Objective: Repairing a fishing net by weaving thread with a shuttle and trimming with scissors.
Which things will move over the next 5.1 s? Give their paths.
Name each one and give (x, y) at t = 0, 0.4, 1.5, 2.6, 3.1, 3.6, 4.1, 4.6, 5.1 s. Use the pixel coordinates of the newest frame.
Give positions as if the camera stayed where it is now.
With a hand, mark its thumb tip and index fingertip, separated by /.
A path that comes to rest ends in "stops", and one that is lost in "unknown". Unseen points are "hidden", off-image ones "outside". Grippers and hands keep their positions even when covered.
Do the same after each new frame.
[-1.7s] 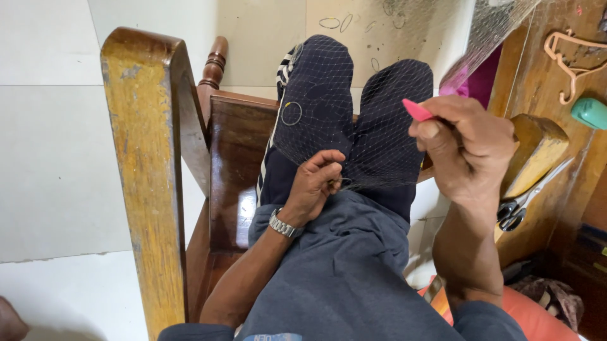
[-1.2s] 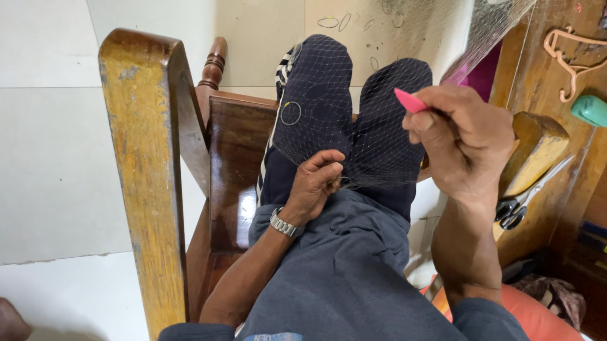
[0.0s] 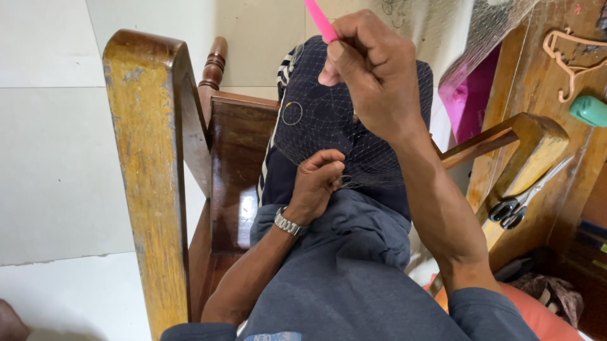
pink netting shuttle: (327, 31) (334, 30) (294, 62) (369, 167) (370, 167) (370, 168) (346, 157) (336, 132) (213, 274)
translucent fishing net with rings: (341, 131) (342, 132) (397, 122) (357, 129) (360, 131) (360, 130) (358, 123) (360, 104) (354, 135)
left hand: (343, 166)/(343, 158) (340, 165)/(343, 158) (339, 163)/(337, 163) (339, 167)/(338, 165) (341, 168)/(340, 166) (342, 168)/(339, 167) (344, 165)/(341, 164) (342, 165)/(340, 166) (337, 177)/(336, 177)
right hand: (333, 40)/(328, 49) (340, 40)/(334, 49) (302, 64)/(301, 71) (374, 166)/(373, 163) (371, 166)/(374, 162) (372, 168)/(379, 163) (365, 193)/(363, 138) (334, 137)/(334, 137) (240, 257)/(218, 265)

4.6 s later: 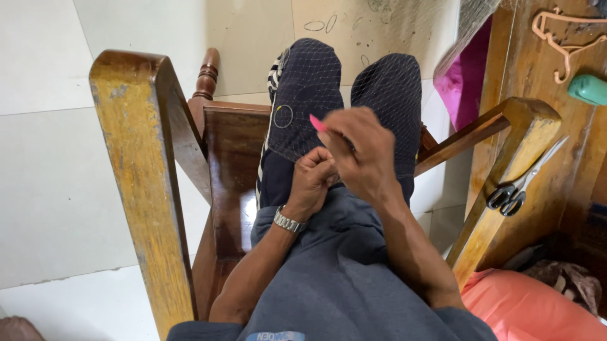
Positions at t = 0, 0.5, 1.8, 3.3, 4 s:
pink netting shuttle: (321, 127) (210, 275) (356, 164) (232, 250) (243, 262)
translucent fishing net with rings: (349, 99) (343, 130) stops
left hand: (336, 161)/(334, 162) (330, 172)/(329, 173) (322, 157)/(328, 163) (329, 167)/(329, 174) (322, 166)/(328, 162)
right hand: (319, 133)/(319, 132) (236, 257)/(215, 266) (363, 166)/(360, 161) (268, 203)/(265, 209) (253, 253)/(247, 251)

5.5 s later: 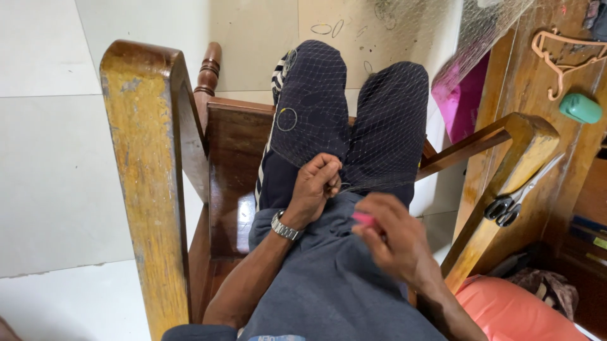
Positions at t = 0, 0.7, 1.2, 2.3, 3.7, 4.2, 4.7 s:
pink netting shuttle: (366, 220) (388, 159) (375, 160) (368, 221) (444, 226) (527, 263) (465, 210)
translucent fishing net with rings: (353, 131) (357, 127) (359, 124) (364, 132) (420, 153) (419, 112) (375, 112)
left hand: (337, 163)/(338, 168) (347, 171)/(346, 168) (347, 172)/(349, 169) (349, 171)/(350, 169) (378, 135)/(395, 128) (385, 37)/(388, 29) (261, 68)/(270, 60)
right hand: (359, 226)/(357, 206) (361, 163)/(354, 170) (354, 159)/(352, 169) (354, 212)/(356, 222) (421, 223)/(413, 227) (512, 252)/(492, 249) (458, 195)/(450, 194)

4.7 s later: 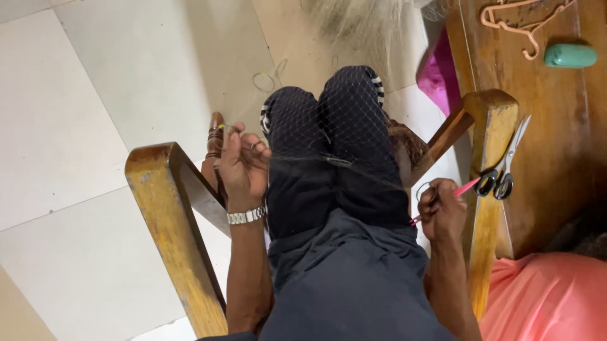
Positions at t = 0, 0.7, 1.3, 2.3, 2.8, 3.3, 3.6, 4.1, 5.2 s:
pink netting shuttle: (453, 195) (434, 193) (474, 186) (496, 176) (460, 153) (446, 199) (425, 181) hidden (429, 179)
translucent fishing net with rings: (337, 137) (345, 148) (338, 148) (351, 138) (337, 139) (338, 150) (337, 149) (331, 147) (350, 129)
left hand: (235, 135)/(241, 127) (254, 170)/(257, 169) (216, 194)/(226, 196) (230, 171)/(237, 175) (230, 181)/(238, 185) (222, 184)/(229, 189) (242, 168)/(242, 174) (257, 170)/(259, 176) (276, 185)/(278, 180)
right hand: (442, 182)/(435, 184) (419, 184)/(417, 188) (456, 174)/(448, 186) (469, 165)/(464, 177) (435, 151)/(429, 163) (427, 196)/(425, 200) (411, 182)/(410, 187) (399, 165)/(389, 168) (427, 182)/(428, 171)

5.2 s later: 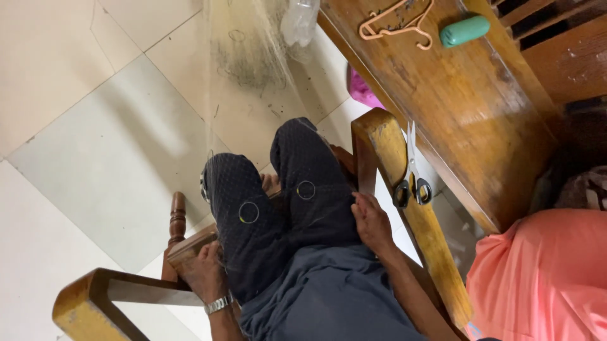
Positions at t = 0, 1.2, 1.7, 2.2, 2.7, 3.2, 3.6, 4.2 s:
pink netting shuttle: (357, 201) (277, 278) (278, 291) (289, 283) (279, 284) (286, 265) (298, 246) (294, 257)
translucent fishing net with rings: (270, 180) (267, 200) (266, 205) (278, 196) (274, 202) (280, 192) (272, 200) (274, 198)
left hand: (224, 254)/(225, 248) (195, 257)/(197, 253) (185, 262)/(178, 249) (256, 240)/(256, 239) (247, 249)/(241, 256) (215, 219)/(215, 214) (268, 242)/(270, 239) (285, 264)/(278, 264)
right hand: (354, 206)/(354, 193) (277, 274)/(270, 275) (279, 289)/(264, 294) (291, 285)/(278, 285) (287, 284)/(270, 282) (292, 266)/(273, 262) (288, 249)/(279, 249) (299, 257)/(291, 256)

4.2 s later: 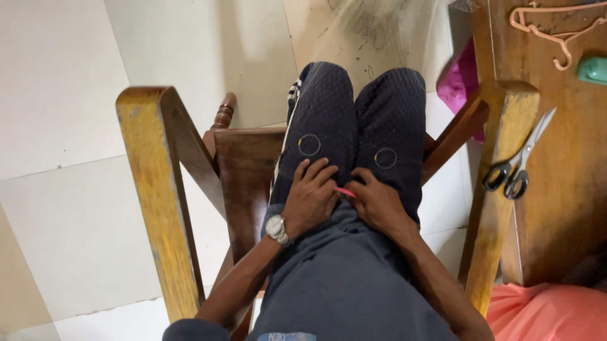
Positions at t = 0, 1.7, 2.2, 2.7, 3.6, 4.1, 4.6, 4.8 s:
pink netting shuttle: (348, 192) (563, 159) (447, 210) (574, 118) (525, 115) (524, 125) stops
black-handled scissors: (520, 158) (526, 168) (423, 211) (355, 203) (351, 205) (341, 197) (323, 188) (326, 182)
right hand: (353, 195)/(346, 190) (542, 156)/(541, 154) (429, 216)/(432, 219) (534, 146)/(570, 112) (520, 139)/(531, 108) (555, 156)/(573, 130) (441, 252)/(435, 242) (339, 219)/(331, 193)

